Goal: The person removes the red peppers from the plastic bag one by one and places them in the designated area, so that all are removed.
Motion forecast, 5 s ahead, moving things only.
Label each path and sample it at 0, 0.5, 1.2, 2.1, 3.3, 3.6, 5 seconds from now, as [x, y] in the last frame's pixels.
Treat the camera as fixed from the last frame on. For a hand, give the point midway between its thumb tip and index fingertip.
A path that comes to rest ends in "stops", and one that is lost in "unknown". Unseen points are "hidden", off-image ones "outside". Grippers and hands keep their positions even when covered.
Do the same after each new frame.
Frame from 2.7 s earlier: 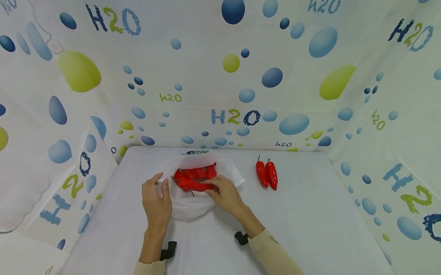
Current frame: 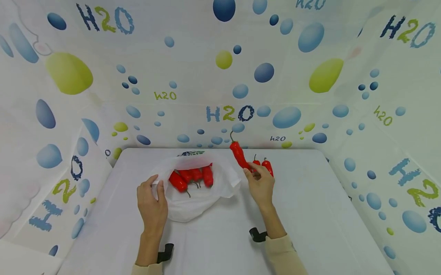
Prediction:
red pepper: [240, 156] [254, 154] [266, 158] [275, 165] [276, 171] [275, 171] hidden
right hand: [241, 166] [255, 165] [265, 168] [274, 176] [274, 180] [274, 179] [259, 163]

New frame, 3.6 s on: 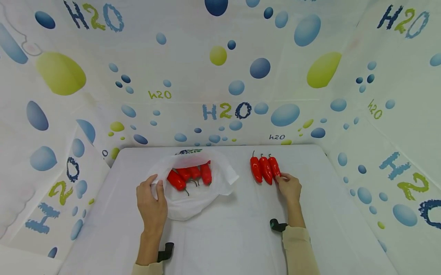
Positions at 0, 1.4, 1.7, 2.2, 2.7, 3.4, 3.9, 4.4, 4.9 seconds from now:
right hand: [274, 175] [257, 160] [241, 159] [218, 165] [203, 174] [197, 180] [201, 178] stops

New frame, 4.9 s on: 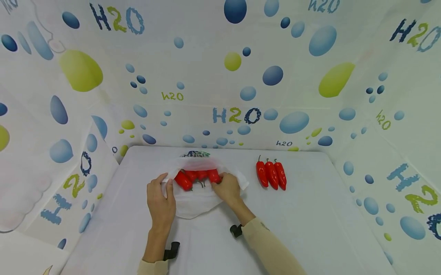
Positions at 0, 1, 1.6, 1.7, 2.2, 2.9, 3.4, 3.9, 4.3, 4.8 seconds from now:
red pepper: [214, 176] [214, 175] [215, 174] [215, 174] [217, 172] [223, 167] [238, 167] [253, 168] [264, 169] [277, 173]
right hand: [211, 180] [211, 177] [211, 175] [211, 174] [213, 172] [225, 165] [245, 160] [261, 158] [270, 158] [280, 160]

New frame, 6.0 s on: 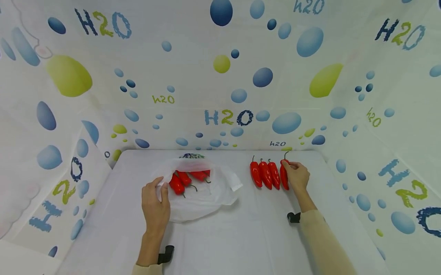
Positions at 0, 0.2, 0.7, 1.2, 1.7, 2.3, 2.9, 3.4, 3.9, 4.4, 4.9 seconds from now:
right hand: [282, 163] [281, 165] [279, 166] [280, 166] [283, 164] [273, 153] [254, 153] [235, 159] [210, 166] [195, 180] [194, 178]

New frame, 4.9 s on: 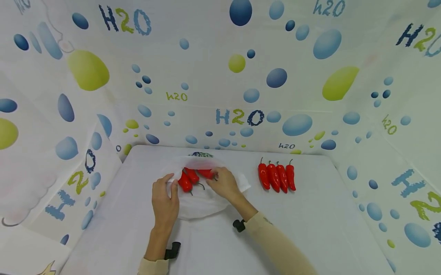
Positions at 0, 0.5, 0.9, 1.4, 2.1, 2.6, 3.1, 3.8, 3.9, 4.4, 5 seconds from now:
red pepper: [207, 174] [206, 174] [206, 174] [206, 176] [208, 174] [210, 174] [211, 172] [217, 172] [218, 172] [228, 172] [243, 174]
right hand: [203, 176] [203, 176] [204, 176] [204, 180] [206, 177] [210, 176] [213, 177] [221, 178] [222, 178] [230, 179] [244, 183]

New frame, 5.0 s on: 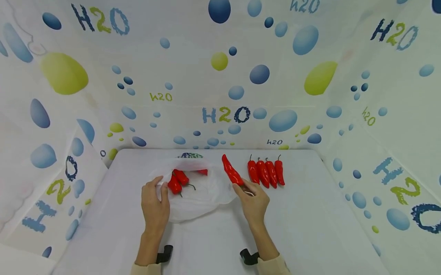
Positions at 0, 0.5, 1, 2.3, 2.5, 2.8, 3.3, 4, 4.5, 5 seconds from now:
red pepper: [232, 172] [242, 176] [255, 181] [279, 190] [280, 191] [283, 194] stops
right hand: [233, 181] [244, 186] [255, 188] [280, 198] [282, 200] [283, 201] [284, 203] [285, 205] [287, 202] [282, 199]

